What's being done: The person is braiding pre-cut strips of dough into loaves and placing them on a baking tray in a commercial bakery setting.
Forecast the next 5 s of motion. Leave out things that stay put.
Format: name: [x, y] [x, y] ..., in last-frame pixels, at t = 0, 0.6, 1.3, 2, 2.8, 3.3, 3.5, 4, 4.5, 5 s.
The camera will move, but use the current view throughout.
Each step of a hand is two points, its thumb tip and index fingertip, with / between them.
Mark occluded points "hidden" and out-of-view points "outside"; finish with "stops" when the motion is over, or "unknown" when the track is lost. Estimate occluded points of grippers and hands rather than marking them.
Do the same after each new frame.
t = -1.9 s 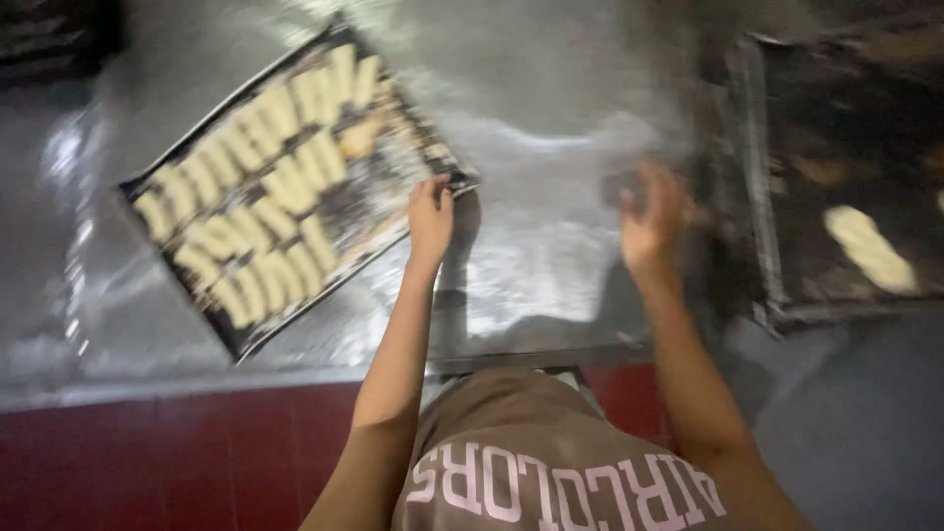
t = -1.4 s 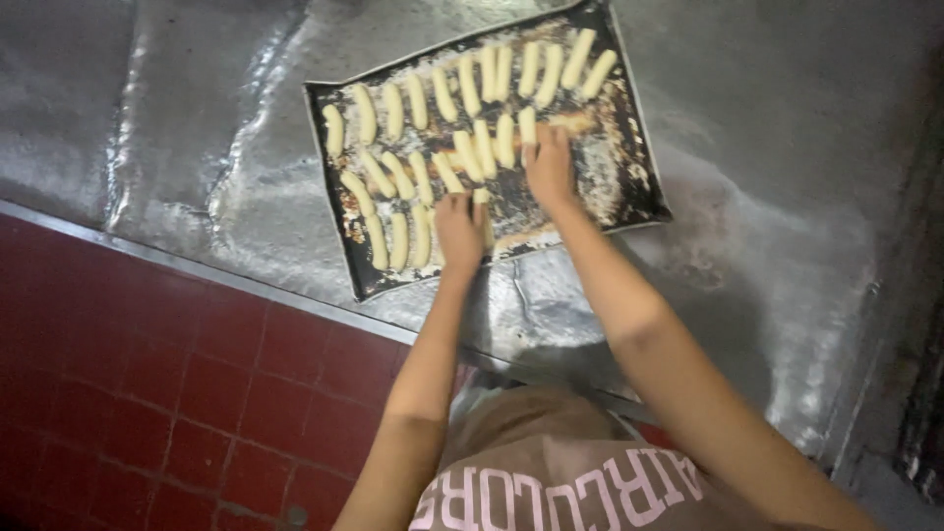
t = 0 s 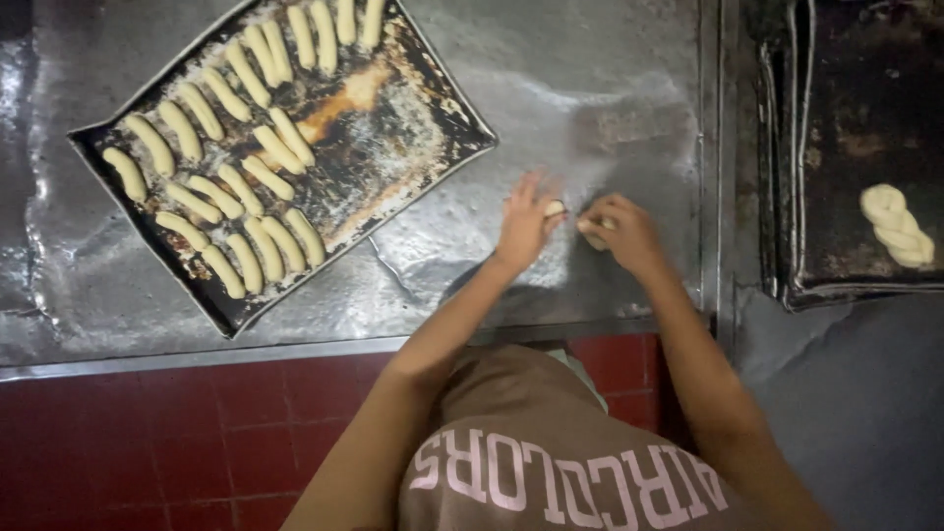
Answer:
three-strand dough braid: [572, 221] [550, 204] [557, 208] [552, 225] [558, 227] [553, 232] [553, 232] [543, 234] [540, 234] [564, 232]
left hand: [564, 215]/[560, 188] [503, 263]/[498, 230] [519, 243]/[507, 203] [560, 229]/[567, 193] [495, 252]/[488, 250] [563, 284]/[572, 269] [531, 254]/[525, 230] [537, 270]/[530, 261] [526, 274]/[514, 258] [537, 218]/[561, 206]
right hand: [579, 228]/[586, 220] [543, 190]/[545, 182] [587, 256]/[583, 249] [554, 257]/[552, 249] [618, 256]/[620, 245] [588, 258]/[582, 244] [575, 261]/[569, 245] [564, 264]/[569, 254] [533, 274]/[548, 259] [584, 253]/[586, 246]

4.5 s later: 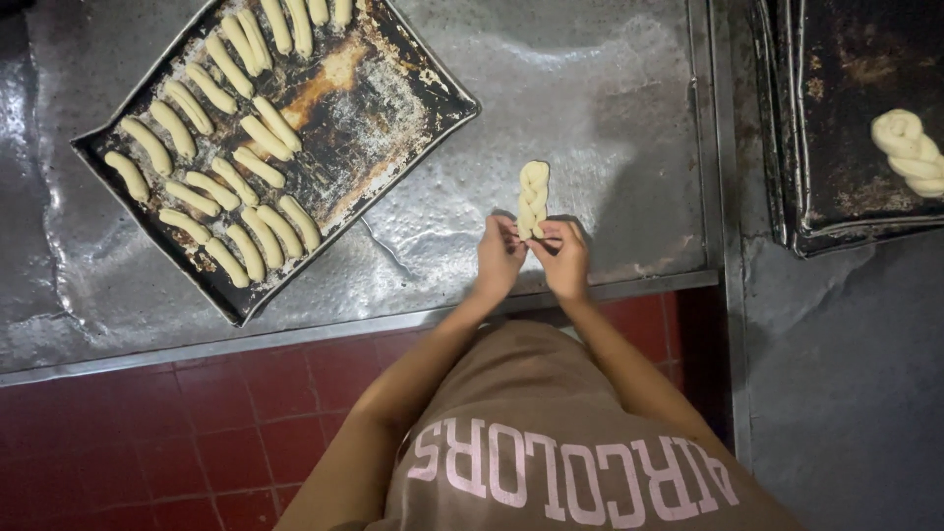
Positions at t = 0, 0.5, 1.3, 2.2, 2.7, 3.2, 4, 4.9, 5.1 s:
three-strand dough braid: [533, 199] [555, 195] [577, 190] [885, 14] stops
three-strand dough braid: hidden hidden hidden hidden hidden hidden [264, 136] [558, 180] [540, 174]
left hand: [523, 243]/[510, 227] [528, 183]/[552, 169] [546, 191]/[548, 177] outside [718, 42]/outside [314, 190]/[303, 176] [299, 214]/[286, 208] [542, 165]/[535, 131] [518, 208]/[500, 173]
right hand: [529, 242]/[543, 224] [578, 214]/[580, 207] [616, 213]/[624, 190] [921, 62]/[937, 49] [858, 60]/[938, 13] [403, 117]/[397, 116] [246, 128]/[249, 123] [573, 180]/[562, 166] [534, 170]/[538, 162]

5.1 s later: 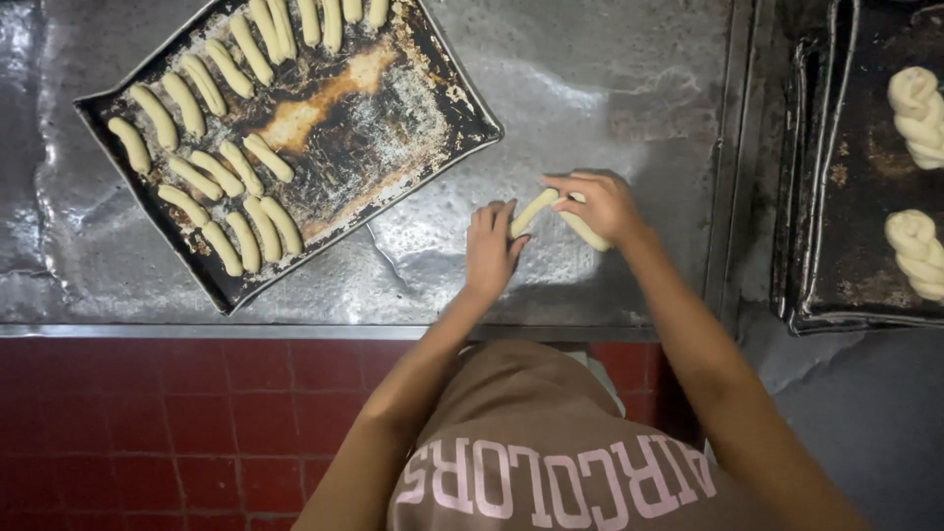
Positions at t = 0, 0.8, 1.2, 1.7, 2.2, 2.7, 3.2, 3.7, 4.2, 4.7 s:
three-strand dough braid: [555, 209] [560, 219] [547, 219] [557, 226] [551, 220] [539, 223] [541, 225] [542, 227] [549, 225] [592, 225]
left hand: [528, 239]/[515, 202] [559, 226]/[563, 185] [504, 246]/[495, 205] [556, 224]/[569, 187] [493, 250]/[489, 228] [519, 252]/[513, 248] [506, 235]/[500, 226] [531, 261]/[518, 258] [525, 241]/[543, 210] [559, 228]/[554, 212]
right hand: [550, 206]/[554, 198] [581, 219]/[573, 212] [538, 191]/[552, 173] [551, 270]/[546, 263] [612, 264]/[614, 255] [554, 271]/[558, 245] [517, 280]/[515, 250] [550, 268]/[559, 256] [555, 261]/[560, 249] [629, 240]/[632, 229]

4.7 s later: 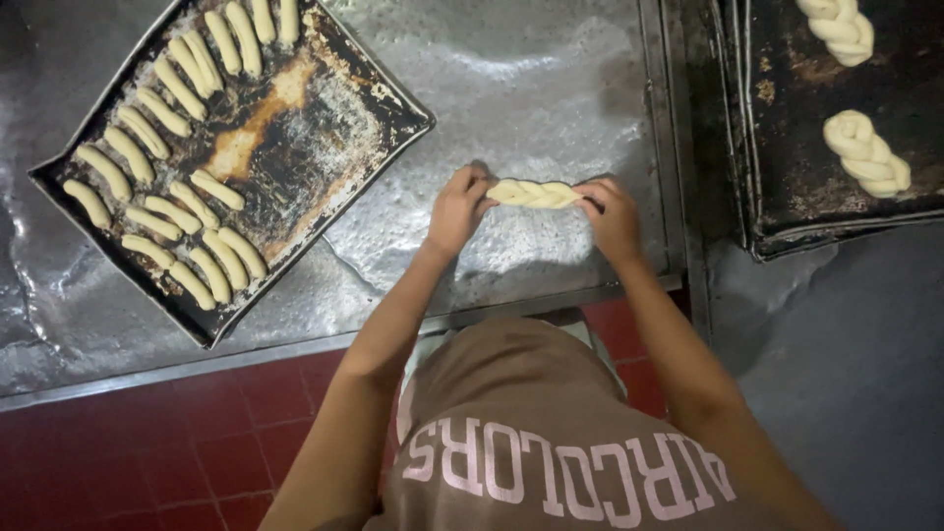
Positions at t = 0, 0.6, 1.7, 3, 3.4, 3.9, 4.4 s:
three-strand dough braid: [534, 193] [545, 185] outside hidden hidden hidden hidden
three-strand dough braid: hidden hidden hidden hidden [216, 187] [186, 209] [509, 199]
left hand: [502, 203]/[494, 188] [504, 200]/[499, 177] outside [252, 246]/[213, 234] [252, 234]/[234, 239] [241, 261]/[213, 263] [494, 198]/[479, 174]
right hand: [573, 201]/[574, 189] [574, 205]/[578, 177] outside [283, 209]/[277, 203] [225, 199]/[209, 179] [186, 213]/[177, 199] [527, 206]/[524, 197]

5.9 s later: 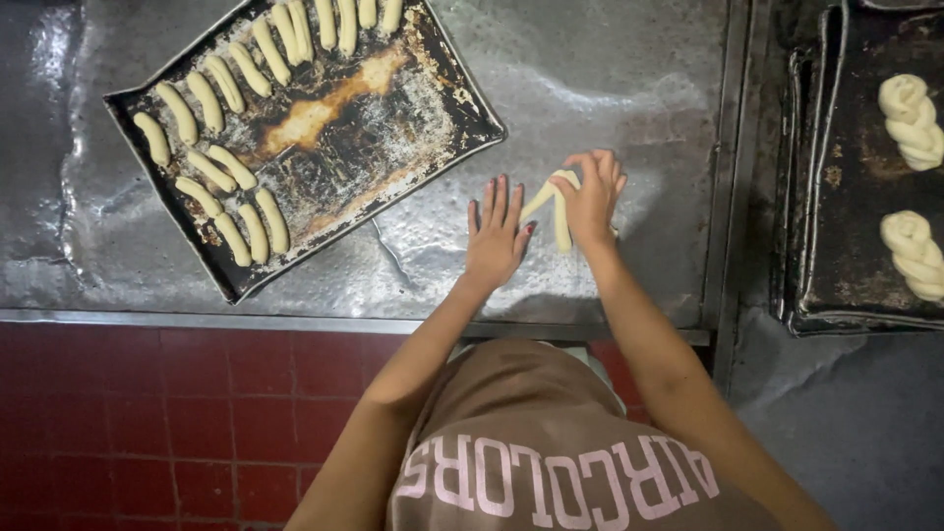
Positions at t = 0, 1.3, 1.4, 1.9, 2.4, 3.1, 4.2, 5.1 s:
three-strand dough braid: [558, 204] [565, 213] [551, 210] [554, 209] [553, 216] [595, 220] [657, 211] outside
left hand: [529, 228]/[521, 186] [498, 226]/[496, 222] [502, 220]/[495, 216] [515, 218]/[511, 211] [540, 250]/[530, 238] [565, 219]/[565, 198] [634, 194]/[638, 188] outside
right hand: [551, 178]/[568, 168] [591, 262]/[597, 239] [539, 270]/[550, 231] [548, 253]/[544, 237] [553, 257]/[563, 243] [625, 241]/[631, 228] [687, 227]/[686, 216] outside

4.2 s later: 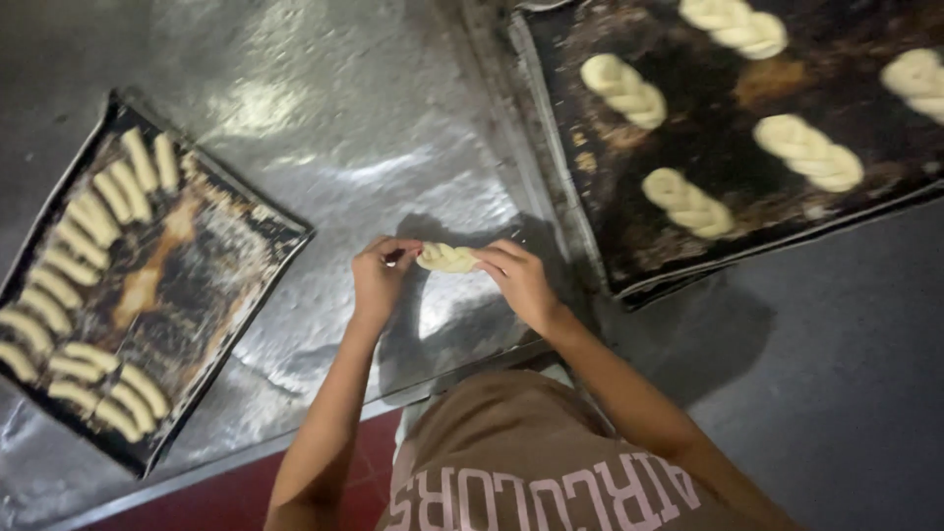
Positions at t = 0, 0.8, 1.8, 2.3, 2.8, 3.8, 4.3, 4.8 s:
baking tray of dough strips: [136, 288] [136, 288] [136, 288] [162, 284] [139, 293] [130, 302] stops
three-strand dough braid: [447, 258] outside hidden hidden hidden hidden hidden hidden
dough strip: hidden hidden hidden [136, 193] [136, 193] [331, 310] [403, 268] [377, 290]
pair of dough strips: hidden hidden [162, 163] [162, 163] [162, 163] [335, 311] [419, 282] [408, 270]
left hand: [424, 250]/[422, 245] outside [236, 314]/[228, 305] [216, 365]/[213, 344] [218, 359]/[219, 338] [262, 313]/[264, 304] [385, 302]/[347, 269] [343, 347]/[327, 326]
right hand: [479, 262]/[471, 255] outside [328, 256]/[317, 246] [172, 147]/[160, 138] [115, 135]/[116, 134] [285, 318]/[281, 301] [382, 284]/[371, 264] [358, 272]/[359, 262]

